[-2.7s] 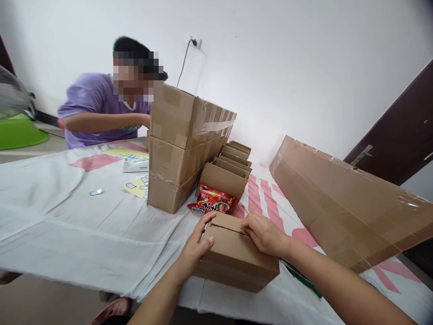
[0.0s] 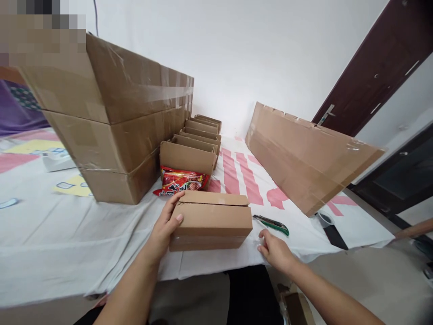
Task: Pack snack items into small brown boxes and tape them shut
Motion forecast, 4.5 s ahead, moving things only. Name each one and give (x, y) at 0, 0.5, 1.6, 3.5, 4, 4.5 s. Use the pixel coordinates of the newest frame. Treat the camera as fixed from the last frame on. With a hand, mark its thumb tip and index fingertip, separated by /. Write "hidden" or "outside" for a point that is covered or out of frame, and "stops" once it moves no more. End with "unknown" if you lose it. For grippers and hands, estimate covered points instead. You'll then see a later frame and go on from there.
small brown cardboard box: (211, 221) (211, 224) (212, 225) (202, 217) (209, 222) (219, 228)
left hand: (183, 212)/(184, 192) (183, 214)/(183, 193) (185, 216)/(183, 194) (188, 228)/(184, 221) unknown
right hand: (262, 248)/(259, 242) (271, 248)/(265, 249) (279, 262)/(276, 267) unknown

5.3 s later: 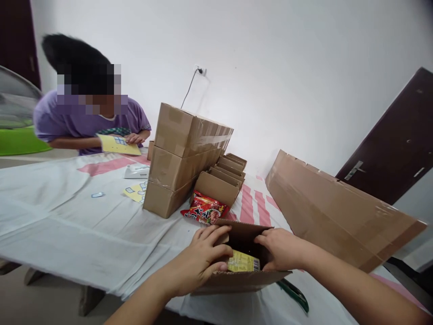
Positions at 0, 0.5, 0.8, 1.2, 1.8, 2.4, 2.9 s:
small brown cardboard box: (238, 266) (242, 273) (241, 276) (225, 256) (210, 241) (204, 234) (205, 232)
yellow snack box: (242, 263) (237, 248) (239, 253) (252, 213) (241, 218) (217, 207) (214, 199)
left hand: (228, 267)/(232, 259) (218, 239)/(221, 235) (221, 259)/(225, 224) (207, 261)/(208, 206) (194, 220)/(193, 209) (204, 218)/(201, 200) (202, 208)/(199, 198)
right hand: (263, 272)/(252, 246) (256, 261)/(251, 254) (254, 262)/(251, 250) (275, 209)/(270, 202) (266, 218)/(261, 205) (239, 199)/(239, 190) (232, 209)/(243, 193)

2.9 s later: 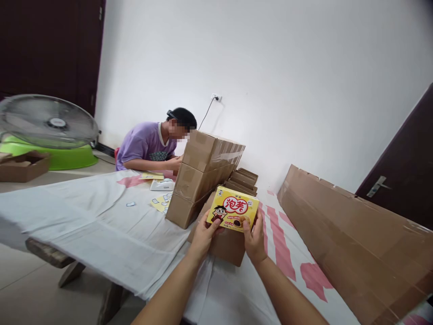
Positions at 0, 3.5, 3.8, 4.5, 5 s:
small brown cardboard box: (223, 242) (235, 219) (234, 216) (233, 216) (232, 205)
yellow snack box: (233, 210) (220, 245) (218, 242) (218, 240) (221, 239)
left hand: (221, 218)/(217, 209) (205, 252)/(205, 239) (202, 247)/(200, 230) (205, 244)/(196, 220) (209, 239)/(203, 223)

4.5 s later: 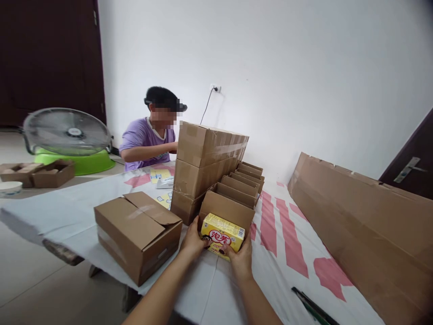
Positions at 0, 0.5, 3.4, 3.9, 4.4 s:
small brown cardboard box: (227, 215) (220, 204) stops
yellow snack box: (222, 237) (224, 236) (222, 218) stops
small brown cardboard box: (138, 235) (138, 235) (147, 240) (239, 269) (241, 270)
left hand: (208, 241)/(198, 217) (211, 236)/(204, 219) (239, 266)/(253, 262) (221, 231)/(226, 224) (220, 241)/(230, 235)

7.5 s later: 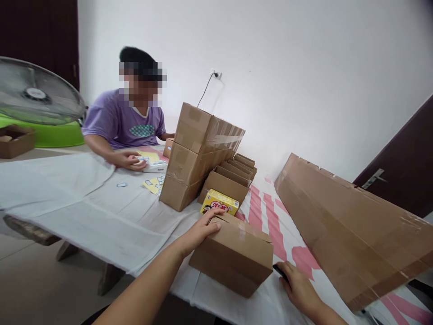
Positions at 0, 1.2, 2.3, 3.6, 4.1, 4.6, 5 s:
green utility knife: (283, 274) (294, 296) stops
left hand: (219, 226)/(226, 213) (219, 226)/(224, 218) (218, 227)/(224, 220) (218, 226)/(224, 218) (219, 224)/(224, 218) (221, 221)/(226, 217) (215, 212)/(225, 216)
right hand: (285, 275)/(275, 267) (243, 239)/(242, 240) (244, 237)/(242, 240) (246, 238)/(242, 242) (254, 224)/(251, 226) (251, 241)/(243, 232) (250, 251)/(243, 251)

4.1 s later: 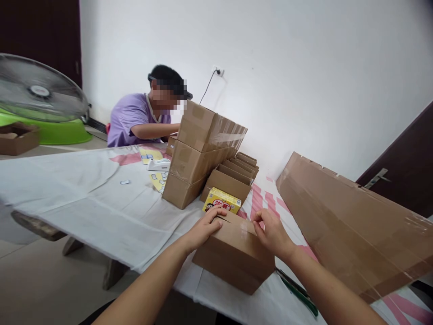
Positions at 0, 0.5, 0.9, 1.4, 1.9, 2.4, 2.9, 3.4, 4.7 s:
small brown cardboard box: (234, 253) (234, 253) (231, 254) (239, 260) stops
left hand: (222, 222)/(227, 216) (224, 219)/(229, 215) (219, 210)/(228, 214) (227, 237)/(227, 219) stops
right hand: (257, 222)/(254, 224) (254, 239)/(246, 230) (254, 250)/(246, 249) (256, 251)/(250, 243) (254, 253)/(248, 247) (251, 242)/(248, 244) (258, 240)/(254, 242) (252, 240)/(248, 243) (252, 247)/(253, 241)

